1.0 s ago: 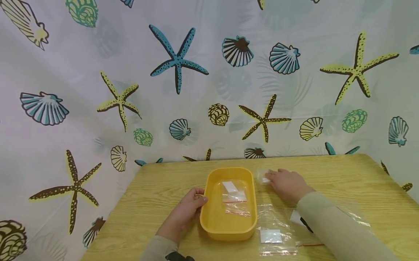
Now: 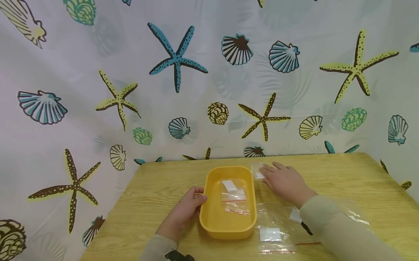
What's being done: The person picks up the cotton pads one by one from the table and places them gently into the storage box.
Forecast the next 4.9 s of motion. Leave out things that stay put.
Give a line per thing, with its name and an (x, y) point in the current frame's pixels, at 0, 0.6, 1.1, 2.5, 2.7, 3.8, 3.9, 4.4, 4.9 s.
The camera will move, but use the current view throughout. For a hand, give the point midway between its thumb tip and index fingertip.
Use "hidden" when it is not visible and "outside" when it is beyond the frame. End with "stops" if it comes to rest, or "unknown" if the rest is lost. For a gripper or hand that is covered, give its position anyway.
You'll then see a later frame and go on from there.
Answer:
small cotton pad in clear zip bag: (259, 175) (248, 178) (235, 183) (235, 202) stops
right hand: (245, 171) (235, 174) (224, 177) (224, 179) (226, 179) (245, 190) (248, 192) (253, 203) (250, 211)

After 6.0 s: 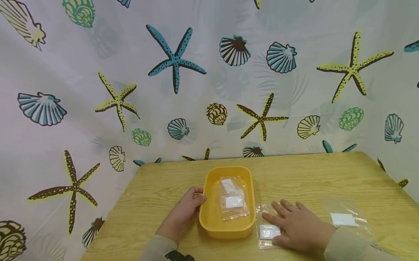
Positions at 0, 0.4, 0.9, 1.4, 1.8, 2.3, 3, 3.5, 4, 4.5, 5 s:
cotton pad in clear zip bag: (268, 231) (269, 227) (270, 225) (271, 223) (270, 216) (270, 207) (266, 192) (256, 187) (246, 185) (237, 186) (228, 188)
right hand: (249, 217) (251, 213) (253, 209) (254, 207) (254, 202) (255, 193) (250, 179) (243, 175) (233, 173) unknown

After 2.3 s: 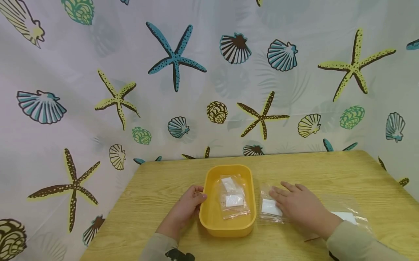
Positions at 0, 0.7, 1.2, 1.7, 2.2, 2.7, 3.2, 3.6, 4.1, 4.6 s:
cotton pad in clear zip bag: (270, 206) (266, 191) (257, 186) (246, 184) (237, 185) (228, 186) (229, 201) stops
right hand: (255, 192) (250, 178) (243, 173) (233, 172) unknown

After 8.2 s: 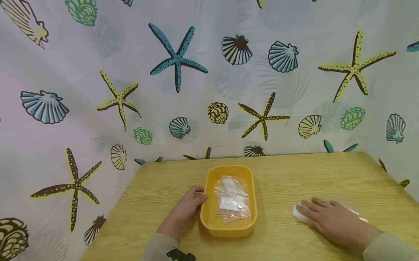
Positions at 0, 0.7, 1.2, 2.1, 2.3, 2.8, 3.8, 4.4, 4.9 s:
cotton pad in clear zip bag: (301, 214) (294, 205) (285, 196) (262, 188) (258, 187) (251, 186) (239, 183) (230, 182) (234, 191)
right hand: (280, 206) (276, 199) (269, 191) (248, 183) (245, 182) (239, 181) (227, 178) (220, 177) (219, 178)

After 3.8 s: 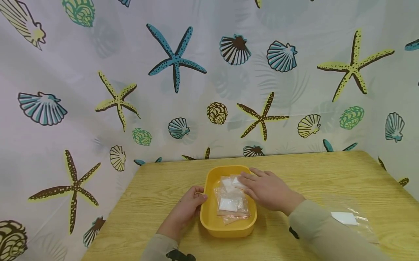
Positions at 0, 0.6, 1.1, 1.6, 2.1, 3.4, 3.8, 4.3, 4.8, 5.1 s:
cotton pad in clear zip bag: (238, 183) (229, 182) (233, 192) stops
right hand: (226, 179) (219, 178) (219, 179) (228, 180) (239, 181) (269, 189) (283, 193) (301, 200) (313, 208) (313, 210)

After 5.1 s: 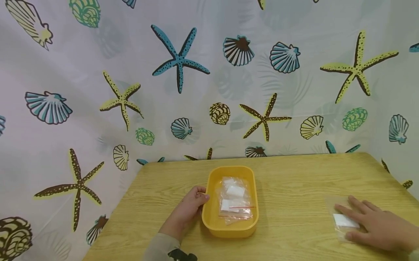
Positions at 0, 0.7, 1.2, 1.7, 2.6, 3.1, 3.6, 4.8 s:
cotton pad in clear zip bag: (345, 220) (340, 212) (337, 208) (314, 195) (271, 186) (257, 183) (242, 181) (229, 195)
right hand: (316, 211) (315, 206) (312, 200) (292, 190) (256, 183) (243, 179) (230, 178) (219, 177)

